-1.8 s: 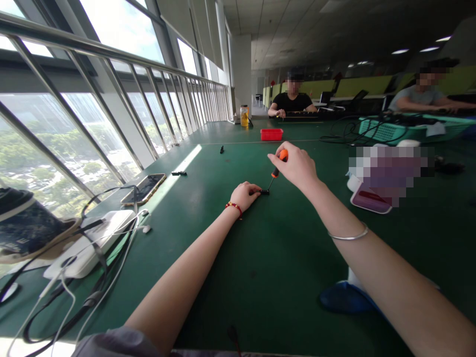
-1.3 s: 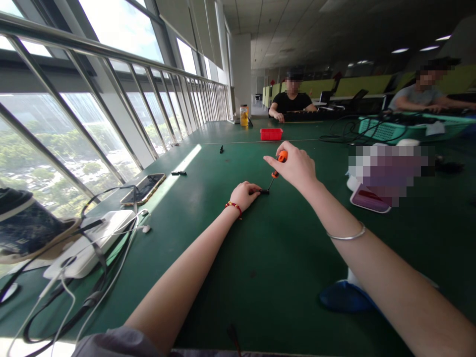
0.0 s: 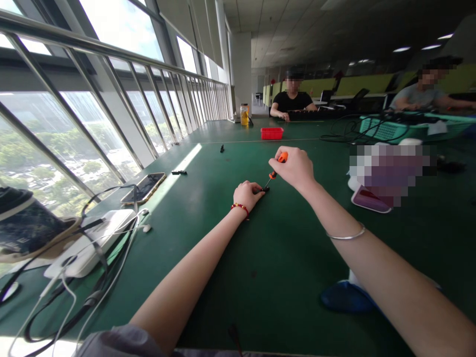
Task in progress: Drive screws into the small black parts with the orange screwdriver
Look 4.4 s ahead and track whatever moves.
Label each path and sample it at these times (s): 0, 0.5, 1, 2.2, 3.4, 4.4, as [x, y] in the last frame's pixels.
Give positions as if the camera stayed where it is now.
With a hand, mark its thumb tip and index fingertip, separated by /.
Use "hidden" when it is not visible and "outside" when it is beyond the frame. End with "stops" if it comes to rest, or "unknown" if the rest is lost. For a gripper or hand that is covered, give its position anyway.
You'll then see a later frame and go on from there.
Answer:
right hand: [274, 161]/[277, 165] [274, 161]/[278, 165] [272, 154]/[277, 165] [272, 161]/[274, 166] [264, 160]/[272, 159] [263, 161]/[271, 164]

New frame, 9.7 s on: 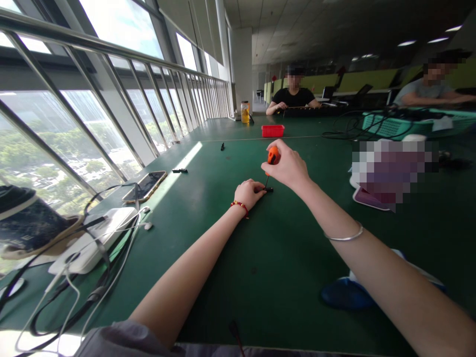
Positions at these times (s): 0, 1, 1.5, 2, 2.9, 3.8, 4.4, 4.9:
orange and black screwdriver: [270, 168] [270, 167] [279, 167] [283, 166] [275, 172] [285, 165] stops
right hand: [265, 163]/[268, 156] [264, 163]/[269, 152] [276, 156]/[280, 161] [281, 155]/[284, 160] [269, 167]/[276, 168] [281, 147]/[289, 156] [280, 154]/[283, 155] [277, 151]/[285, 154]

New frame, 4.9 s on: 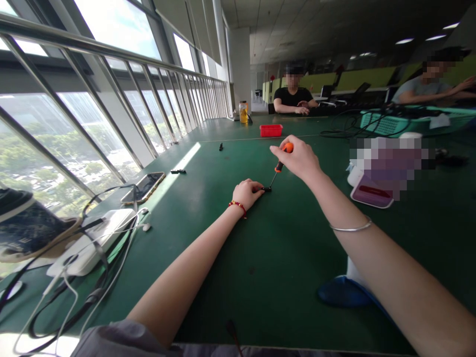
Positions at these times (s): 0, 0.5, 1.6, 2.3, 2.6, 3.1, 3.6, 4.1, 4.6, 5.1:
orange and black screwdriver: [280, 165] [280, 165] [280, 165] [280, 167] [279, 164] [281, 167] [280, 167] [279, 166] [278, 164] [285, 151]

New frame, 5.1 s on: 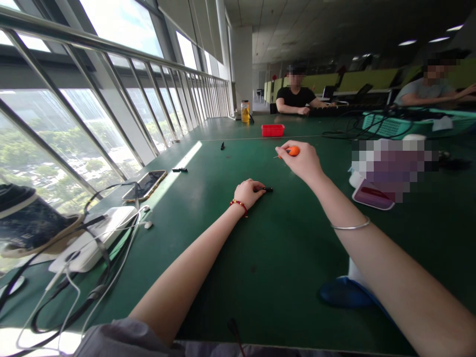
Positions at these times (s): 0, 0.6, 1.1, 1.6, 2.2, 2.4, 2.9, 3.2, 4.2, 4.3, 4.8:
orange and black screwdriver: [288, 152] [277, 179] [273, 183] [272, 184] [272, 185] [272, 185] [271, 186] [271, 185] [272, 187] [273, 187] [275, 180]
right hand: [278, 151]/[280, 157] [272, 187]/[271, 183] [270, 191]/[269, 189] [269, 192]/[268, 190] [269, 192]/[269, 190] [269, 192]/[269, 190] [269, 193]/[268, 190] [269, 193]/[268, 190] [270, 193]/[268, 190] [270, 193]/[268, 190] [272, 188]/[272, 188]

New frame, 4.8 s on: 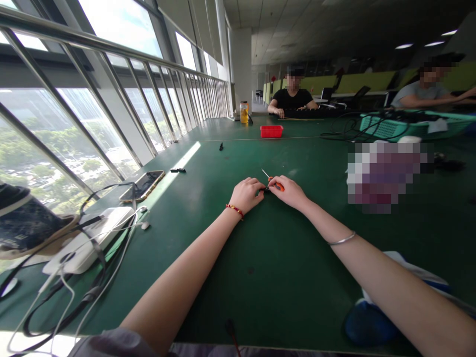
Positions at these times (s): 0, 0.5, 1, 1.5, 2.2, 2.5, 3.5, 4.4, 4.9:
orange and black screwdriver: [274, 180] [273, 181] [270, 180] [290, 168] [289, 177] [290, 178] [289, 179] [293, 163] [287, 167]
small black part: [264, 188] [264, 188] [264, 187] [268, 191] [221, 181] [187, 186] [186, 185] [201, 188] [267, 195]
left hand: [261, 191]/[265, 190] [262, 192]/[266, 189] [262, 191]/[265, 187] [265, 194]/[265, 193] [223, 185]/[222, 184] [190, 187]/[187, 187] [188, 186]/[184, 186] [205, 189]/[203, 188] [267, 198]/[268, 196]
right hand: [271, 189]/[270, 189] [270, 185]/[270, 188] [268, 190]/[268, 189] [283, 178]/[283, 176] [287, 187]/[286, 181] [287, 187]/[286, 182] [287, 187]/[285, 183] [286, 164]/[287, 165] [284, 147]/[290, 157]

